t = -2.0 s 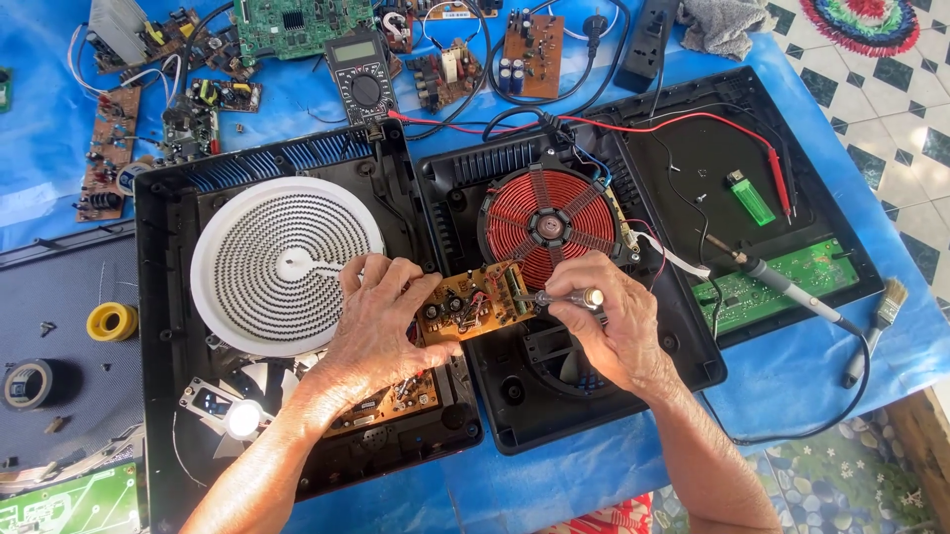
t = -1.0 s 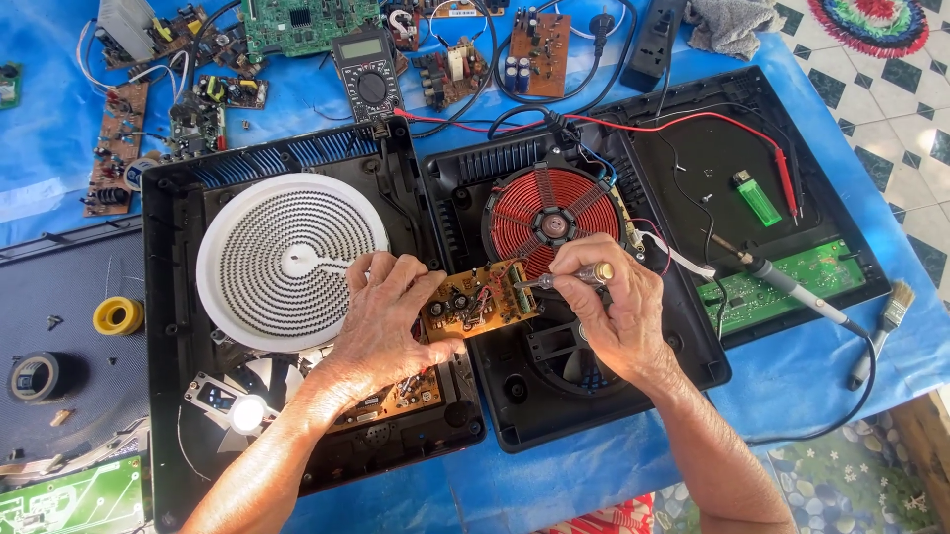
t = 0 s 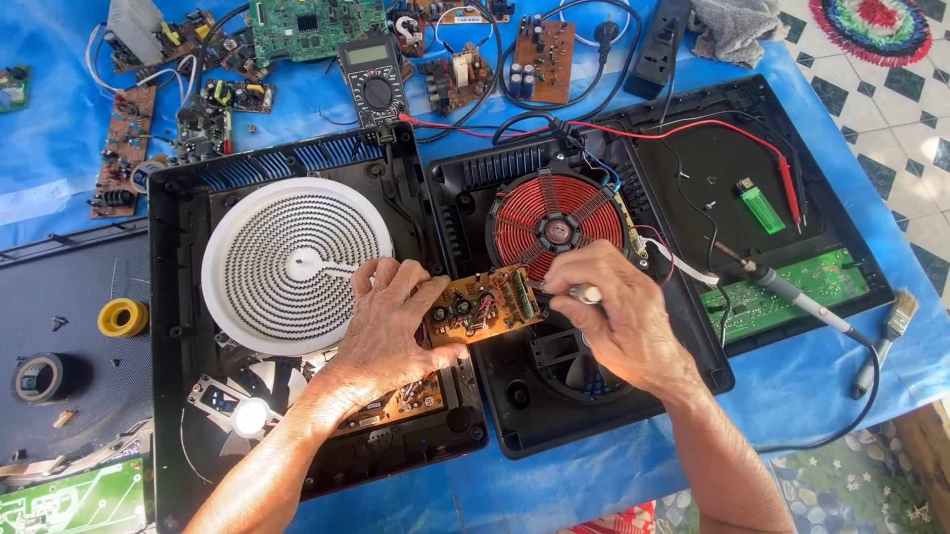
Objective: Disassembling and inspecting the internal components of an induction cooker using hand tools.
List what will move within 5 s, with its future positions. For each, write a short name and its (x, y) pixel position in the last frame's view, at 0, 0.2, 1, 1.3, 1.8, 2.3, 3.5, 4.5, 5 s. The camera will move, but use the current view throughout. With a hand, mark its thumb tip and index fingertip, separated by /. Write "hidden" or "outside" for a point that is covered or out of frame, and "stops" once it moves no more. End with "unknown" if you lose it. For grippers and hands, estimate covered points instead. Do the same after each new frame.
clear-handled tester screwdriver: (564, 294) (583, 278) (514, 266) (514, 266) (512, 269) (515, 268) (507, 336) (525, 342) (537, 311)
right hand: (549, 294)/(548, 288) (586, 275)/(581, 269) (511, 277)/(516, 270) (520, 280)/(510, 270) (510, 283)/(503, 268) (523, 275)/(512, 271) (517, 358)/(513, 336) (543, 349)/(543, 340) (566, 302)/(557, 304)

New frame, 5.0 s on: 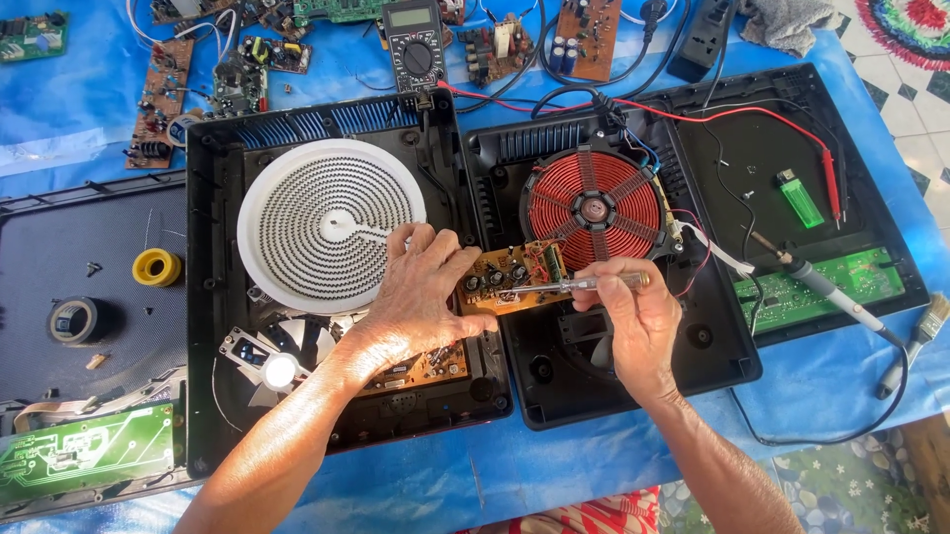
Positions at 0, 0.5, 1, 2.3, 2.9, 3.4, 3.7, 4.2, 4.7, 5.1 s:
clear-handled tester screwdriver: (576, 283) (579, 305) (583, 283) (585, 295) (561, 341) (562, 333) (552, 335) (563, 338) (550, 334) (549, 315)
right hand: (608, 276)/(597, 278) (604, 310)/(602, 301) (617, 274)/(606, 274) (612, 296)/(609, 292) (566, 371)/(574, 358) (575, 364)/(576, 348) (557, 367)/(556, 351) (577, 364)/(581, 349) (562, 352)/(557, 337) (565, 324)/(563, 313)

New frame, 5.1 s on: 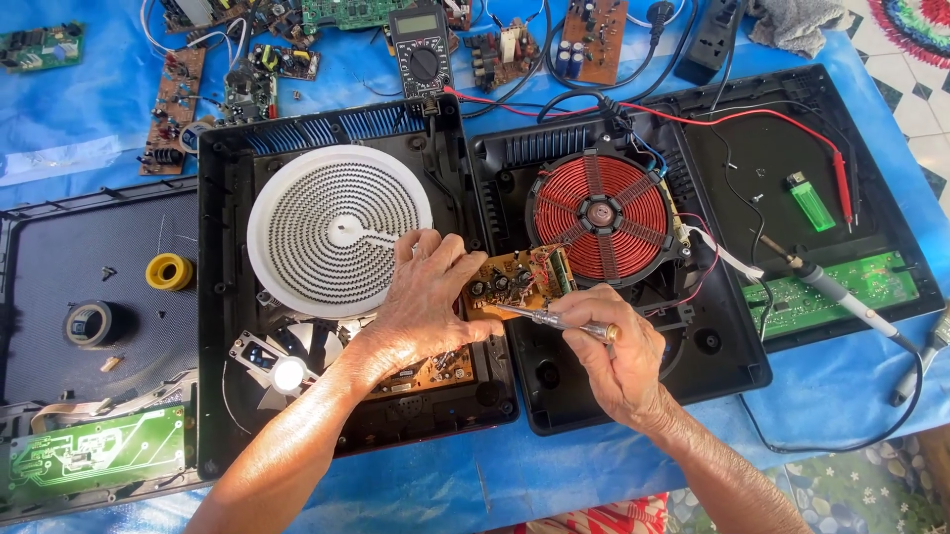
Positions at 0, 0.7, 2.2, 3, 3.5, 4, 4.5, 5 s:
small orange-brown circuit board: (518, 282) (517, 283) (501, 142) (486, 133) stops
clear-handled tester screwdriver: (554, 320) (535, 322) (694, 252) (688, 254) (705, 258) (793, 240) (765, 227) (771, 225)
left hand: (502, 332)/(481, 264) (502, 332)/(480, 265) (493, 189)/(461, 131) (478, 173)/(457, 113) (467, 177)/(484, 198) (540, 309)/(529, 278) (456, 231)/(467, 219) (444, 227)/(459, 217)
right hand: (569, 329)/(567, 318) (538, 330)/(544, 319) (725, 265)/(722, 258) (728, 270)/(718, 256) (755, 270)/(737, 256) (856, 275)/(843, 259) (803, 264)/(801, 237) (804, 256)/(806, 240)

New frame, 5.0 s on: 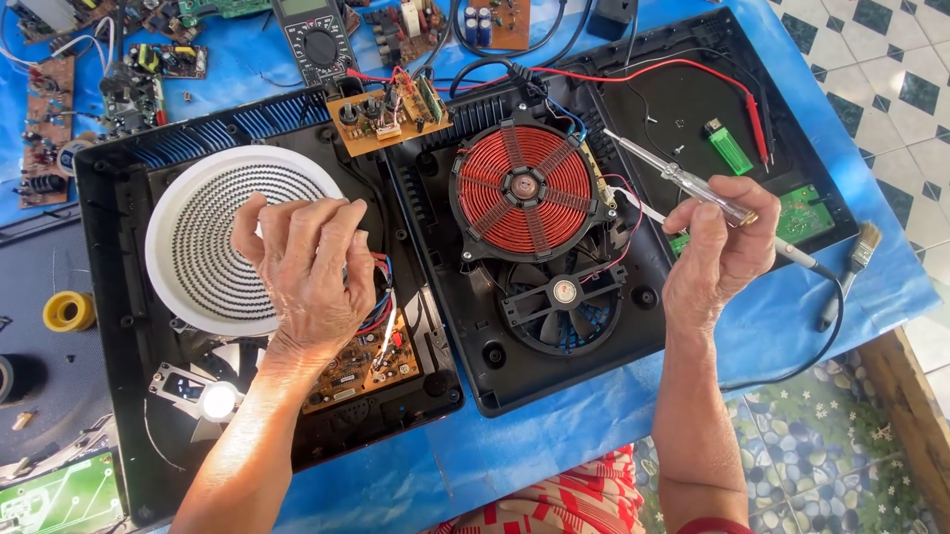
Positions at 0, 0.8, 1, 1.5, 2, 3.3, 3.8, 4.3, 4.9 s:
clear-handled tester screwdriver: (680, 177) (765, 143) (749, 142) (615, 99) (579, 73) (565, 47) (543, 51) (560, 43) (530, 31)
left hand: (347, 223)/(363, 211) (491, 272)/(471, 219) (483, 268)/(470, 218) (476, 266)/(470, 225) (472, 270)/(469, 227) (477, 245)/(472, 221) (543, 88)/(543, 56) (555, 74)/(538, 80) (535, 61)/(539, 54)
right hand: (712, 203)/(714, 187) (814, 152)/(796, 140) (777, 142)/(771, 135) (625, 99)/(632, 82) (577, 73)/(582, 63) (563, 35)/(564, 35) (523, 51)/(522, 43) (533, 28)/(562, 16) (527, 18)/outside

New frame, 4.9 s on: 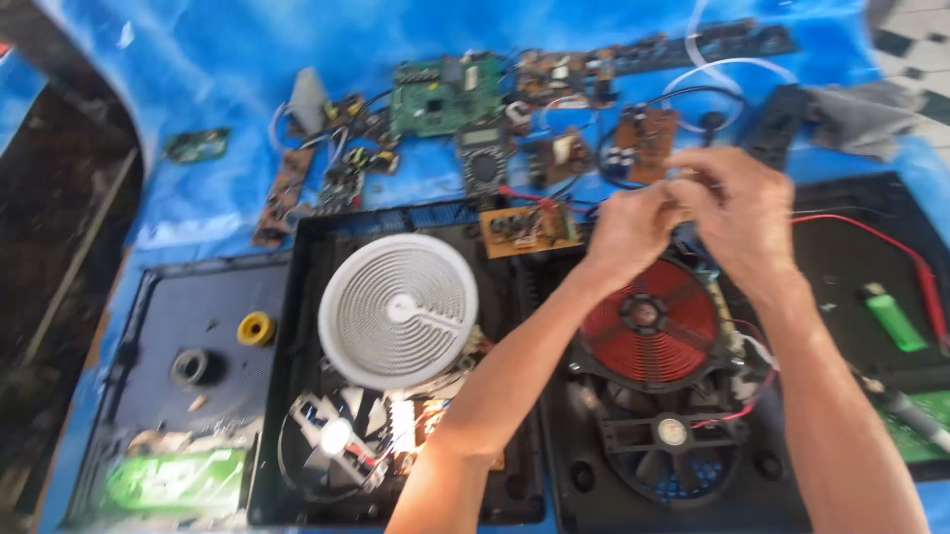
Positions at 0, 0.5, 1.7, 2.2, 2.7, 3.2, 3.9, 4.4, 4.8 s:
clear-handled tester screwdriver: (678, 190) (686, 187) hidden hidden (696, 184) (696, 184) (696, 184) (701, 195) (699, 194)
left hand: (676, 206)/(681, 199) (683, 205)/(671, 196) (662, 221)/(644, 232) (641, 221)/(670, 213) (667, 223)/(655, 231) (665, 224)/(660, 220) (679, 230)/(652, 230) (673, 224)/(651, 238) (680, 221)/(662, 238)
right hand: (677, 179)/(672, 161) (681, 174)/(697, 168) (693, 137)/(679, 157) (692, 137)/(673, 151) (703, 113)/(670, 155) (714, 116)/(691, 143) (671, 168)/(693, 164) (699, 169)/(705, 175) (698, 178)/(706, 167)

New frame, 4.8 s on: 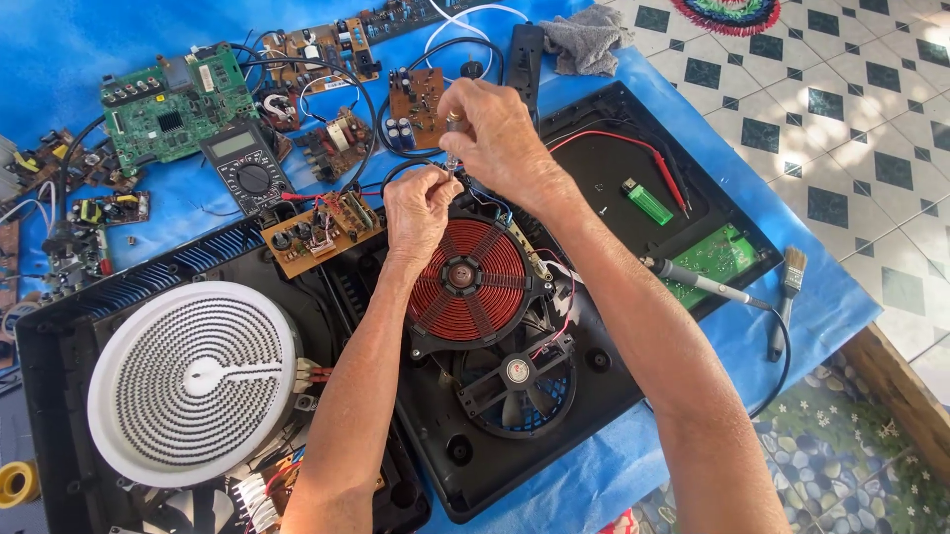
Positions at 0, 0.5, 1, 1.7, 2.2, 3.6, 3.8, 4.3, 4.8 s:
clear-handled tester screwdriver: (453, 150) (455, 162) (452, 167) (450, 168) (448, 168) (606, 213) (658, 230) (682, 228) (681, 232)
left hand: (457, 179)/(445, 201) (456, 185)/(452, 196) (452, 190)/(441, 203) (454, 192)/(441, 192) (451, 195)/(443, 193) (459, 186)/(444, 193) (462, 187)/(449, 193) (487, 189)/(486, 191) (563, 223)/(574, 220)
right hand: (446, 135)/(447, 123) (462, 138)/(439, 136) (446, 134)/(442, 115) (457, 147)/(432, 120) (469, 156)/(435, 120) (617, 213)/(620, 187) (668, 228)/(693, 203) (689, 229)/(713, 221) (688, 229)/(706, 227)

